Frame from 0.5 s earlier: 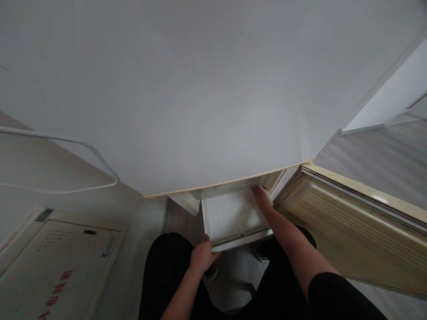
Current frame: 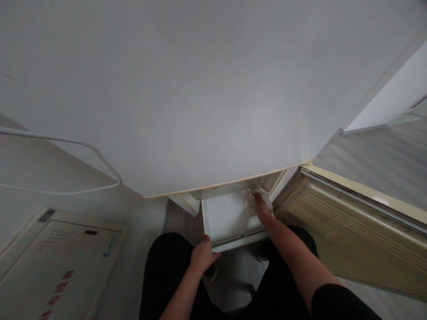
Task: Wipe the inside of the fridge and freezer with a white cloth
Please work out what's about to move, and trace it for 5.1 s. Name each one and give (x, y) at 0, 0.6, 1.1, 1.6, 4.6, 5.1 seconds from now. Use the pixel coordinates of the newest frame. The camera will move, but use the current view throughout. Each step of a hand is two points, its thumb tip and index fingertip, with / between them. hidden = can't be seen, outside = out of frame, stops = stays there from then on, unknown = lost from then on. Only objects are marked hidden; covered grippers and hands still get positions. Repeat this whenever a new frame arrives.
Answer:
white cloth: (257, 199) (266, 224) (222, 245) (260, 233) (231, 250) (230, 249)
left hand: (217, 255)/(207, 236) (218, 254)/(209, 238) (209, 247)/(209, 244) (215, 251)/(212, 249) (211, 252)/(215, 242) (211, 248)/(210, 244)
right hand: (250, 201)/(250, 199) (257, 227)/(255, 225) (201, 268)/(200, 250) (247, 236)/(249, 229) (219, 236)/(211, 242) unknown

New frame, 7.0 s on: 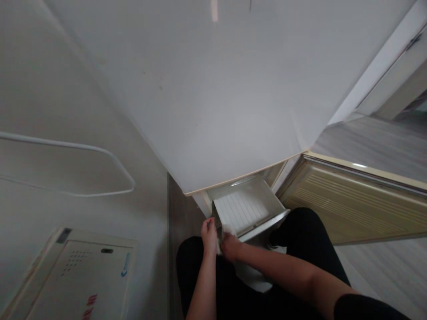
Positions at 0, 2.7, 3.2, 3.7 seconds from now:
white cloth: (222, 238) (273, 221) stops
right hand: (217, 251)/(223, 250) (272, 234)/(268, 221) stops

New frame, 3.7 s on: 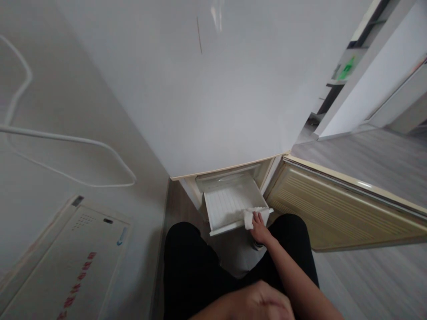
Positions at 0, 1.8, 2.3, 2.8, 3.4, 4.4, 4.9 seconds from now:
white cloth: (255, 216) hidden hidden (257, 204) (254, 201) (253, 189) (260, 204)
left hand: (272, 292)/(269, 317) (212, 225)/(208, 228) (213, 225)/(208, 230) stops

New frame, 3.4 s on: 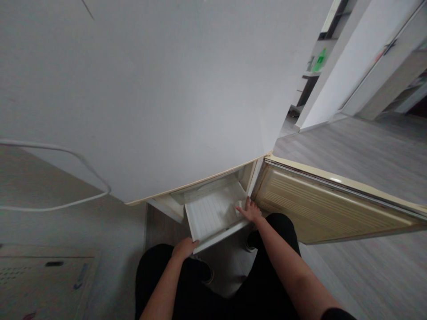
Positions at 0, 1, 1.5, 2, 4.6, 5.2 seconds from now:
white cloth: (241, 206) (240, 193) (248, 210) (200, 238) (248, 194) (247, 201)
left hand: (198, 240)/(194, 247) (198, 241)/(193, 248) (198, 241)/(194, 250) (194, 246)/(193, 258) (203, 246)/(194, 256) (204, 245)/(194, 254)
right hand: (238, 207)/(249, 198) (247, 200)/(246, 193) (244, 218)/(244, 217) (201, 243)/(205, 245) (240, 195)/(242, 197) unknown

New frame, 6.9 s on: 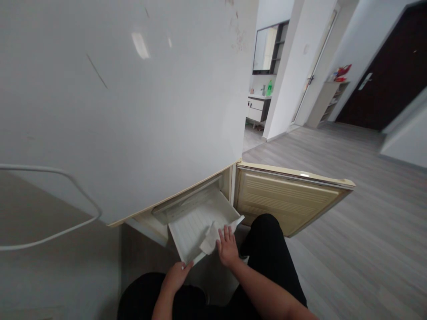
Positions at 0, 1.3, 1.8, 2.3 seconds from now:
white cloth: (212, 238) hidden hidden (238, 214)

